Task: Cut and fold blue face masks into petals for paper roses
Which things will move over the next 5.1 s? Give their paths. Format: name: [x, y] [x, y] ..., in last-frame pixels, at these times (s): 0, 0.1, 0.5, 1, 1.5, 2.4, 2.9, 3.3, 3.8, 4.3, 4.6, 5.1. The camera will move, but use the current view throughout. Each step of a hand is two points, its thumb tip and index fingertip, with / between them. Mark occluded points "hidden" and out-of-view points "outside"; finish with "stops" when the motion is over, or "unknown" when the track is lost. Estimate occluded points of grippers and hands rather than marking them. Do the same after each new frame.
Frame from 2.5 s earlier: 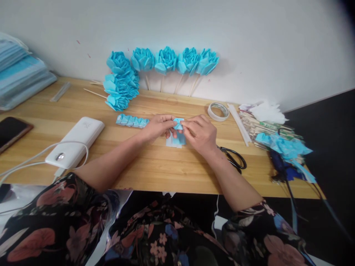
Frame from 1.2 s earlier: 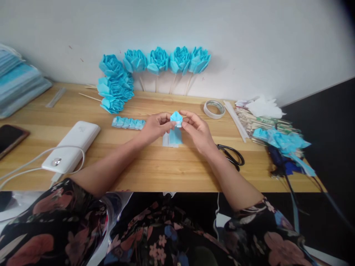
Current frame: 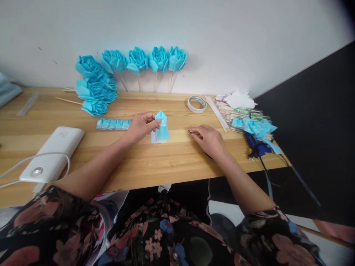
right hand: [194, 134]/[191, 133] [194, 132]/[191, 134] [194, 127]/[193, 128] [171, 115]/[167, 117] [172, 119]/[166, 119] [170, 120]/[165, 121] [170, 124]/[162, 119] [169, 119]/[164, 110] [167, 124]/[162, 112] [167, 122]/[164, 111] [170, 118]/[168, 108] [165, 124]/[163, 110]

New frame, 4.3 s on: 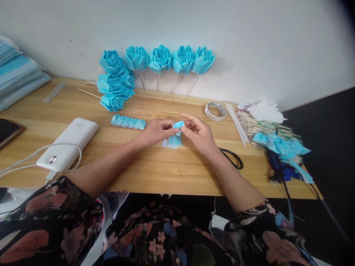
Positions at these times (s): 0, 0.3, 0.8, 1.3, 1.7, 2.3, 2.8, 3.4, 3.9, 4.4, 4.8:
left hand: [180, 130]/[172, 134] [179, 129]/[175, 131] [181, 126]/[174, 130] [180, 124]/[173, 129] [181, 131]/[174, 134] [181, 132]/[174, 134] [181, 126]/[175, 127] [180, 127]/[175, 131] [182, 126]/[175, 127] [160, 105]/[159, 108] [160, 125]/[158, 122]
right hand: [182, 127]/[180, 115] [186, 124]/[185, 112] [179, 129]/[179, 114] [183, 127]/[180, 113] [181, 128]/[179, 115] [186, 122]/[182, 114] [179, 131]/[176, 115] [178, 133]/[173, 119] [180, 128]/[180, 115] [185, 122]/[187, 110] [183, 123]/[184, 111]

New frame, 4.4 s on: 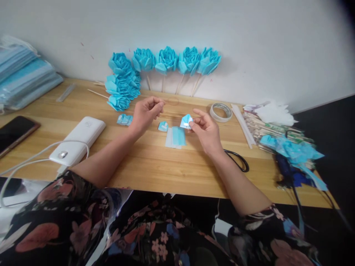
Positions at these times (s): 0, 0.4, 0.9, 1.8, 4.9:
folded blue mask petal: [186, 121] [185, 122] [178, 114] [170, 117] [163, 129]
folded blue mask petal: [163, 127] [163, 127] [164, 112] [154, 113] [154, 113]
blue and white cut mask piece: [176, 137] [176, 137] [176, 137] [181, 150] [180, 148]
stack of cut mask pieces: [175, 138] [175, 138] [175, 138] [182, 149] [185, 145]
left hand: [165, 105]/[164, 108] [164, 125]/[162, 122] [160, 116]/[162, 115] [170, 126]/[171, 124] unknown
right hand: [189, 122]/[191, 110] [187, 124]/[188, 111] [183, 119]/[179, 116] [187, 150]/[187, 147] [195, 143]/[190, 141]

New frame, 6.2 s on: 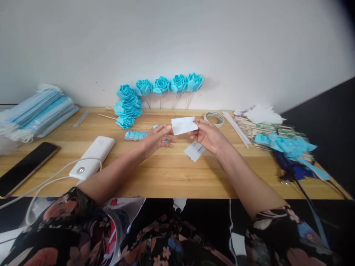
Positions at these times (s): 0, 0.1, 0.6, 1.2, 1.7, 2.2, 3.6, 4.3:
blue and white cut mask piece: [184, 125] [178, 125] [168, 132] [168, 131] [168, 131] [169, 132] [173, 132] [173, 131]
left hand: [174, 126]/[175, 130] [173, 124]/[176, 126] [168, 126]/[171, 130] [170, 128]/[171, 129] [171, 132]/[171, 128] [172, 134]/[173, 129] [170, 135]/[169, 120] [172, 132]/[168, 141]
right hand: [191, 122]/[191, 122] [184, 122]/[184, 123] [180, 133]/[176, 121] [177, 134]/[176, 135] [177, 135]/[174, 133] [176, 133]/[177, 133] [174, 137]/[172, 123] [176, 131]/[176, 136]

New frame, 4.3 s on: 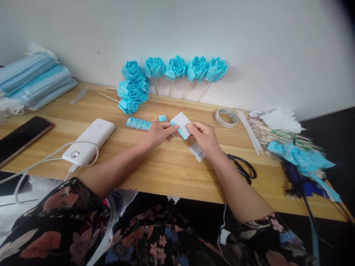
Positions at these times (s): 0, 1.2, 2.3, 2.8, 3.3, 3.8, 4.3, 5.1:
left hand: [180, 126]/[174, 135] [181, 123]/[176, 130] [179, 122]/[177, 126] [179, 123]/[177, 127] [180, 124]/[179, 130] [178, 122]/[176, 128] [180, 126]/[180, 127] [181, 128]/[182, 126]
right hand: [186, 125]/[184, 131] [186, 130]/[177, 132] [181, 132]/[176, 132] [182, 132]/[178, 132] [184, 128]/[185, 127] [185, 132]/[176, 130] [181, 132]/[177, 132] [184, 127]/[187, 127]

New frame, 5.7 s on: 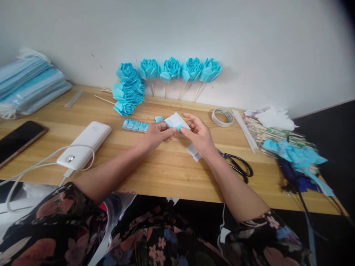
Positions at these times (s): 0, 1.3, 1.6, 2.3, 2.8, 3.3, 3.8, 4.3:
blue and white cut mask piece: [177, 122] [180, 134] [180, 133] [180, 133] [178, 134] [178, 130] [180, 129] [180, 125]
right hand: [180, 129]/[182, 115] [179, 129]/[178, 120] [178, 131]/[177, 120] [182, 127]/[179, 121] [182, 127]/[181, 128] [181, 127]/[179, 132] [175, 135]/[177, 123] [178, 131]/[180, 116]

